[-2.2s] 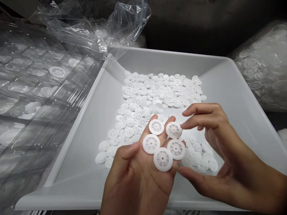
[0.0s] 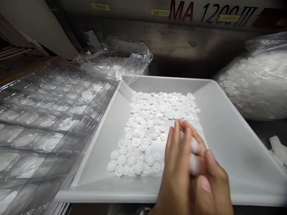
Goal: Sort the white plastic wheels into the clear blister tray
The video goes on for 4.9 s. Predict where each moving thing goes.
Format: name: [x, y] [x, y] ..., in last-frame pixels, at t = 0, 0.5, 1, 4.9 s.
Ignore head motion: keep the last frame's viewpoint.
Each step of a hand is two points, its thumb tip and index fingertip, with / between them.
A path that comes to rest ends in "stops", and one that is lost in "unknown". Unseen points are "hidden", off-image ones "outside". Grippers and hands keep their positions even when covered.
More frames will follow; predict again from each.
left hand: [184, 152]/[181, 128] [172, 146]/[155, 122] [165, 140]/[158, 121] [81, 67]/[92, 65]
right hand: [205, 159]/[192, 126] [205, 140]/[195, 120] [204, 141]/[196, 130] [206, 160]/[202, 162]

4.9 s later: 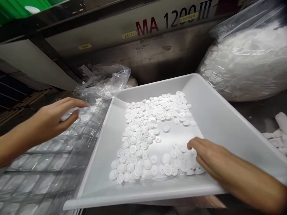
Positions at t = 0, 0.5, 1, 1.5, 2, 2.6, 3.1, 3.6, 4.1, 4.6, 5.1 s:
handful of white plastic wheels: hidden hidden [184, 168] [189, 161] [147, 151] [155, 152] [160, 155] [158, 154] [159, 153] [157, 153] [161, 155]
white plastic wheel: hidden hidden hidden hidden hidden [150, 151] [155, 153] [154, 153] [154, 153] [152, 154] [155, 155]
right hand: [198, 154]/[194, 157] [187, 150]/[181, 140] [183, 181]/[179, 175] [175, 156]/[174, 158] [155, 151]/[134, 153] [144, 164]/[136, 135] [155, 148]/[150, 139] [160, 144]/[155, 131] [163, 136]/[165, 135] [164, 138]/[164, 129] [165, 145]/[158, 132]

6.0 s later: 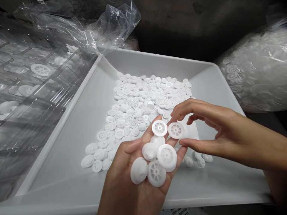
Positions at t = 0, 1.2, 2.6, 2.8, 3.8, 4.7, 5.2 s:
white plastic wheel: [150, 151] [149, 150] hidden hidden [149, 151] [151, 149] [160, 160]
right hand: [179, 145]/[172, 126] [175, 143]/[173, 128] [186, 162]/[203, 191] [184, 169]/[181, 181] [179, 155]/[162, 151] [171, 163]/[155, 150] [166, 167]/[165, 170]

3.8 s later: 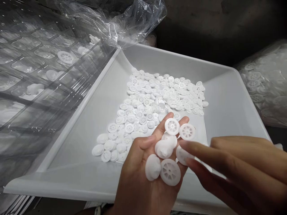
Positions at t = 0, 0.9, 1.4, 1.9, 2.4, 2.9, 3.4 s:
handful of white plastic wheels: [171, 151] [170, 150] [173, 155] [160, 142] [167, 158] [165, 158] [169, 157]
white plastic wheel: [164, 149] [164, 147] [177, 159] hidden hidden hidden hidden
left hand: [161, 132]/[173, 116] [164, 127]/[171, 119] [165, 132]/[179, 120] [149, 130]/[155, 117] [164, 136]/[174, 124] [158, 131]/[172, 117] [164, 131]/[185, 112]
right hand: [198, 157]/[182, 150] [188, 164]/[174, 149] [182, 167]/[183, 170] unknown

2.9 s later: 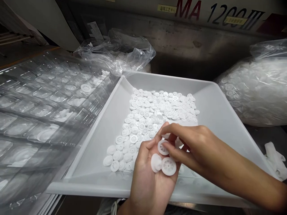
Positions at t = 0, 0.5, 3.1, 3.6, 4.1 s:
left hand: [158, 136]/[167, 125] [161, 135]/[173, 120] [155, 139]/[168, 122] stops
right hand: [166, 144]/[162, 143] [174, 144]/[169, 147] unknown

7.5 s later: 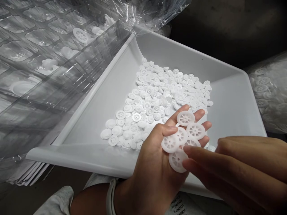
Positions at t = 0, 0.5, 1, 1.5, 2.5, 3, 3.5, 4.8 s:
handful of white plastic wheels: [183, 139] [180, 138] [177, 137] [174, 136] [171, 136] [173, 136] [174, 135] [176, 137]
left hand: [180, 123]/[188, 107] [176, 122]/[185, 106] [172, 120]/[181, 103] [171, 121]/[173, 105] [171, 120]/[173, 106] unknown

